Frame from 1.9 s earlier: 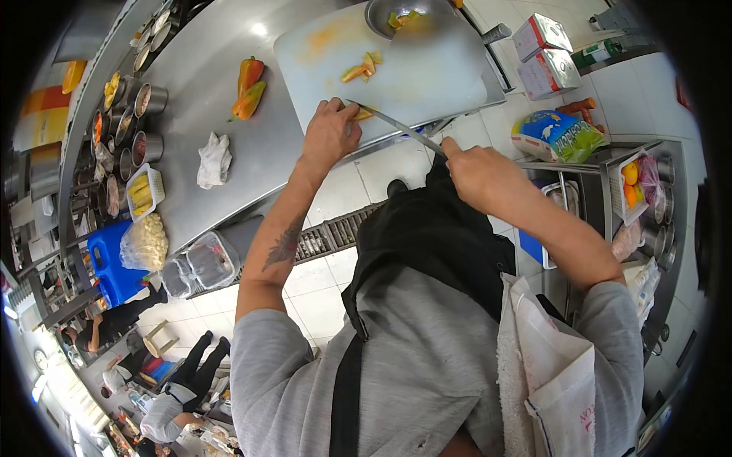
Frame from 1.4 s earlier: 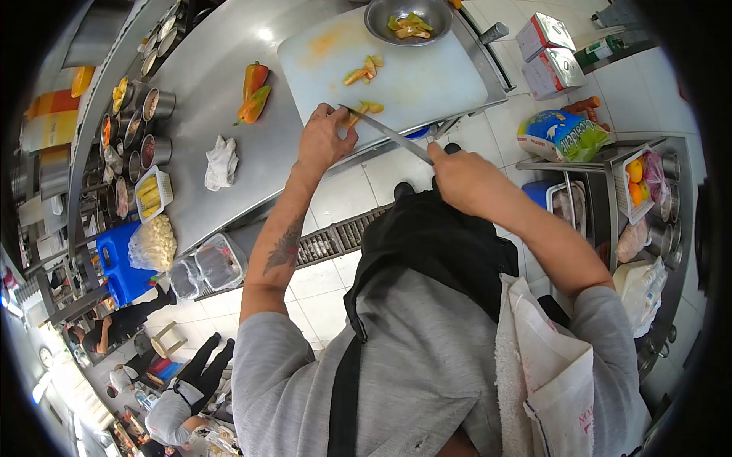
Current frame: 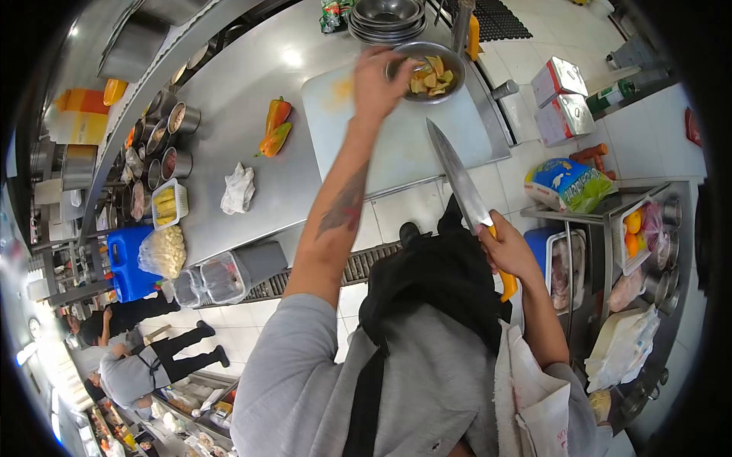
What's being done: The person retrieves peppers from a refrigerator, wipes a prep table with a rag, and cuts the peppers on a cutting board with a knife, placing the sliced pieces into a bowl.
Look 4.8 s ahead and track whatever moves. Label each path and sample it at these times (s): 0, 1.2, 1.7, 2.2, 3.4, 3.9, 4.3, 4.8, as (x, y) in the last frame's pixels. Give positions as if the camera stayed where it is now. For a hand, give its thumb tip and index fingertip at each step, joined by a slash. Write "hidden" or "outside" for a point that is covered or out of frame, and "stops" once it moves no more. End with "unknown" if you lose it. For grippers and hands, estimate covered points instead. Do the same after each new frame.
chef's knife with yellow handle: (468, 200) (431, 187) (431, 180) (417, 180) (502, 185) (478, 182) (430, 182) (426, 167)
orange-green pepper: (274, 141) (371, 161) (365, 167) (365, 165) hidden (344, 149) (365, 145) (362, 144)
left hand: (412, 65)/(400, 56) (377, 167)/(375, 149) (368, 175)/(363, 159) (371, 169)/(367, 152) (535, 49)/(541, 36) (342, 154)/(324, 134) (375, 150)/(365, 134) (366, 146)/(363, 136)
right hand: (478, 225)/(483, 224) (445, 209)/(450, 195) (452, 201)/(456, 191) (449, 204)/(446, 184) (514, 209)/(514, 215) (491, 211)/(498, 213) (443, 203)/(453, 193) (452, 189)/(461, 173)

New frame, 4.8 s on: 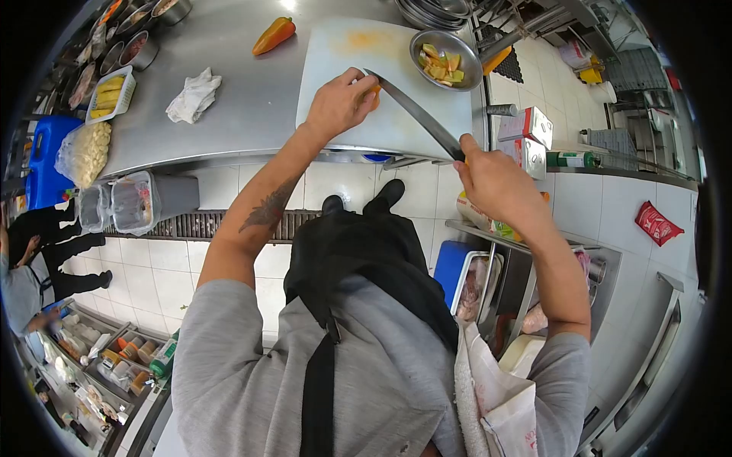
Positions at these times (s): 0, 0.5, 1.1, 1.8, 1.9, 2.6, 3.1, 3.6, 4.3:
chef's knife with yellow handle: (440, 136) (395, 141) (401, 149) (377, 145) (375, 134) (362, 132) (354, 126) (367, 128) (564, 134)
orange-green pepper: (373, 90) (373, 90) (343, 83) (348, 105) (347, 105) (340, 109) (342, 110) (369, 103) hidden
left hand: (372, 95)/(375, 84) (369, 101)/(362, 88) (342, 80)/(330, 68) (345, 104)/(340, 93) (344, 103)/(339, 92) (333, 104)/(331, 107) (332, 102)/(326, 104) (347, 91)/(341, 95) (559, 125)/(561, 111)
right hand: (460, 165)/(470, 155) (401, 159)/(410, 155) (413, 174)/(416, 165) (382, 164)/(390, 135) (380, 150)/(389, 122) (370, 148)/(376, 120) (361, 149)/(368, 119) (371, 141)/(374, 113) (570, 142)/(568, 125)

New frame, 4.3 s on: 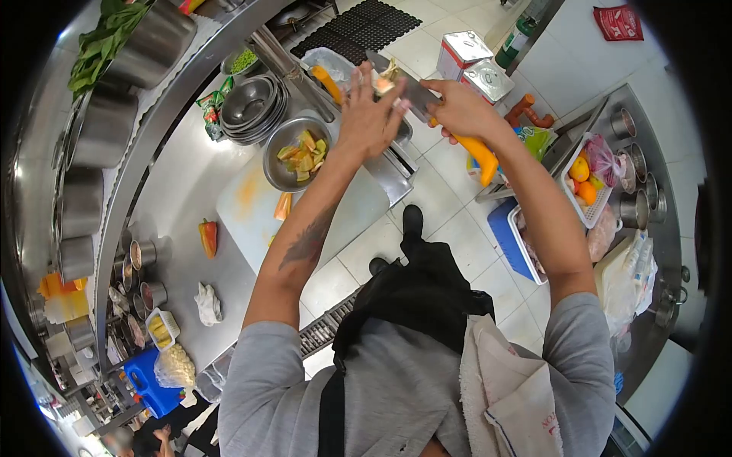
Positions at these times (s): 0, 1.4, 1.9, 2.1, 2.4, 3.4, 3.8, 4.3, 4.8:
chef's knife with yellow handle: (423, 103) (331, 313) (342, 271) (327, 282) (319, 270) (306, 282) (333, 279) (366, 265) (376, 261)
orange-green pepper: hidden (215, 304) (278, 263) (286, 260) (284, 265) (278, 261) (286, 253) (287, 176) hidden
left hand: (406, 104)/(401, 80) (213, 306)/(203, 299) (269, 262)/(260, 258) (278, 264)/(275, 258) (270, 264)/(267, 260) (271, 274)/(265, 269) (292, 253)/(281, 246) (268, 171)/(262, 168) (307, 237)/(297, 234)
right hand: (431, 107)/(421, 83) (347, 326)/(345, 308) (367, 289)/(373, 282) (354, 297)/(358, 285) (335, 280)/(341, 271) (321, 290)/(332, 284) (338, 288)/(344, 288) (377, 283)/(390, 281) (389, 285)/(401, 276)

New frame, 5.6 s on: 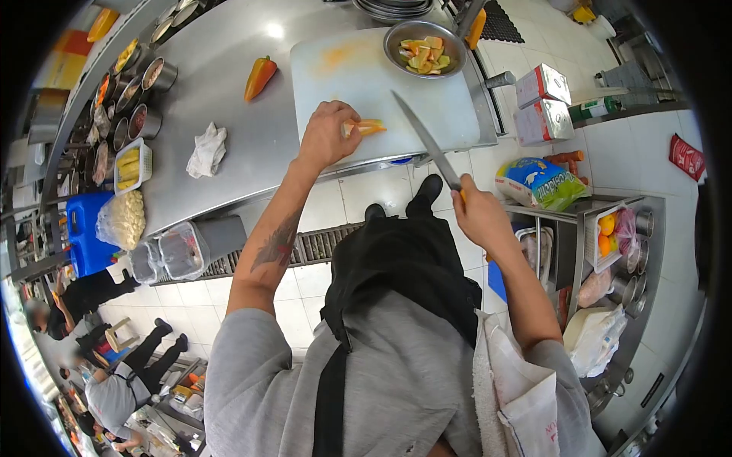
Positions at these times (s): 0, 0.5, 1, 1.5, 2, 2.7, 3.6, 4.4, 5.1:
chef's knife with yellow handle: (441, 162) (433, 163) (437, 171) (404, 164) (397, 159) (378, 149) (393, 166) (499, 180) (446, 135)
orange pepper half: (365, 128) (377, 141) (359, 114) (365, 120) (368, 120) (356, 115) (375, 118) stops
left hand: (355, 131)/(356, 119) (358, 141)/(354, 129) (361, 126)/(349, 120) (359, 115)/(348, 105) (361, 116)/(352, 112) (350, 110)/(344, 108) (334, 103)/(329, 105) (478, 48)/(471, 42) (368, 137)/(372, 120)
right hand: (456, 192)/(466, 191) (445, 190)/(445, 182) (446, 197)/(446, 187) (408, 183)/(418, 153) (406, 180)/(411, 152) (386, 166)/(390, 141) (405, 184)/(405, 153) (507, 196)/(506, 186) (470, 163)/(470, 152)

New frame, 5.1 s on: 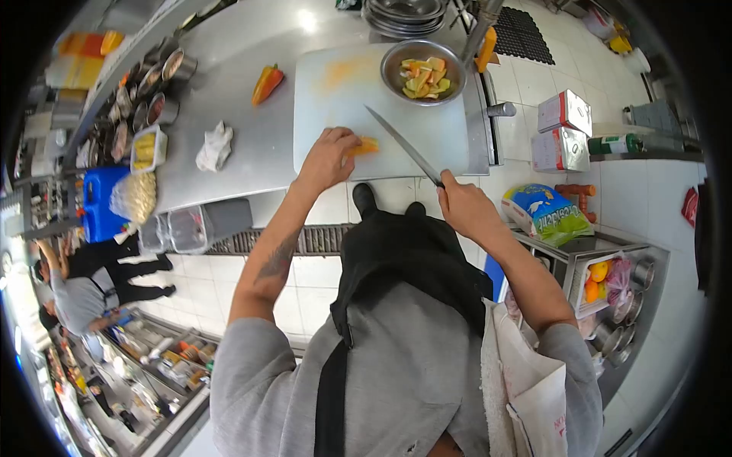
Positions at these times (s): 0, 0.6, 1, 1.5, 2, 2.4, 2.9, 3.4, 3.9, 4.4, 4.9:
chef's knife with yellow handle: (424, 167) (405, 174) (396, 176) (397, 182) (380, 186) (459, 195) (335, 187) (382, 196) (373, 207) (351, 190) (362, 181)
orange pepper half: (363, 146) (362, 148) (360, 153) (366, 146) (398, 107) (427, 74) hidden hidden hidden hidden hidden
red-orange pepper: (268, 83) (268, 83) (268, 83) (268, 83) (268, 83) (268, 83) (265, 74) (283, 79) (339, 132) (341, 132) (323, 112)
left hand: (352, 159)/(357, 143) (350, 161)/(349, 151) (354, 164)/(353, 157) (348, 162)/(349, 158) (370, 133)/(367, 121) (403, 43)/(399, 38) (271, 84)/(261, 64) (286, 93)/(282, 62) (331, 144)/(341, 123) (333, 139)/(346, 122) (320, 135)/(326, 104)
right hand: (443, 197)/(447, 186) (426, 202)/(432, 193) (416, 199)/(420, 187) (419, 202)/(421, 190) (387, 197)/(388, 197) (463, 223)/(472, 223) (341, 214)/(353, 208) (378, 220)/(388, 222) (365, 236)/(376, 238) (350, 218)/(364, 218) (363, 203)/(371, 202)

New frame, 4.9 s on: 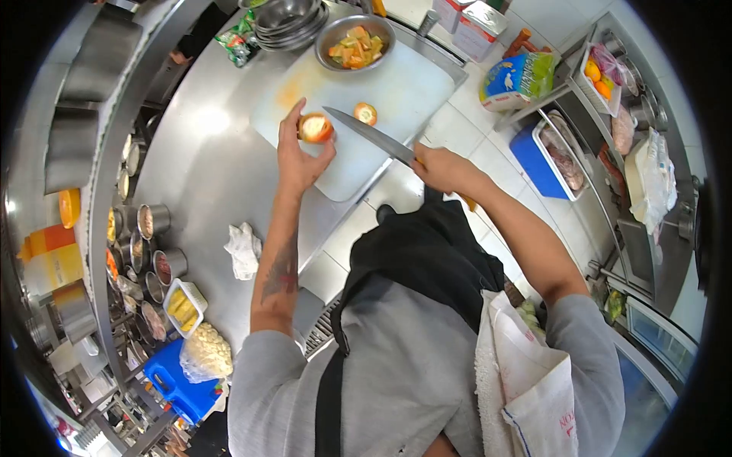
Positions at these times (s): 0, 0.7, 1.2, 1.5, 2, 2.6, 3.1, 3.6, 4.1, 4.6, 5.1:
chef's knife with yellow handle: (397, 150) (392, 146) (471, 114) (479, 122) (477, 113) (399, 150) (352, 162) (363, 163) (380, 155) (382, 183) (357, 167)
red-orange pepper: (315, 128) (338, 134) (323, 138) (323, 138) (323, 138) (321, 144) (314, 143) (313, 144) (310, 143) (331, 149) (327, 153)
left hand: (331, 143)/(314, 114) (338, 147)/(337, 124) (396, 106)/(385, 89) (430, 60)/(436, 50) (425, 18)/(409, 11) (340, 141)/(309, 136) (314, 148)/(308, 141) (320, 152)/(311, 147) (296, 138)/(287, 136) (323, 146)/(316, 146) (319, 153)/(316, 152)
right hand: (415, 164)/(419, 160) (410, 162)/(413, 154) (486, 134)/(491, 135) (494, 139)/(495, 144) (493, 130)/(496, 135) (424, 173)/(434, 163) (381, 181)/(390, 170) (381, 177)/(387, 167) (400, 174)/(398, 161) (402, 197)/(391, 167) (369, 179)/(363, 151)

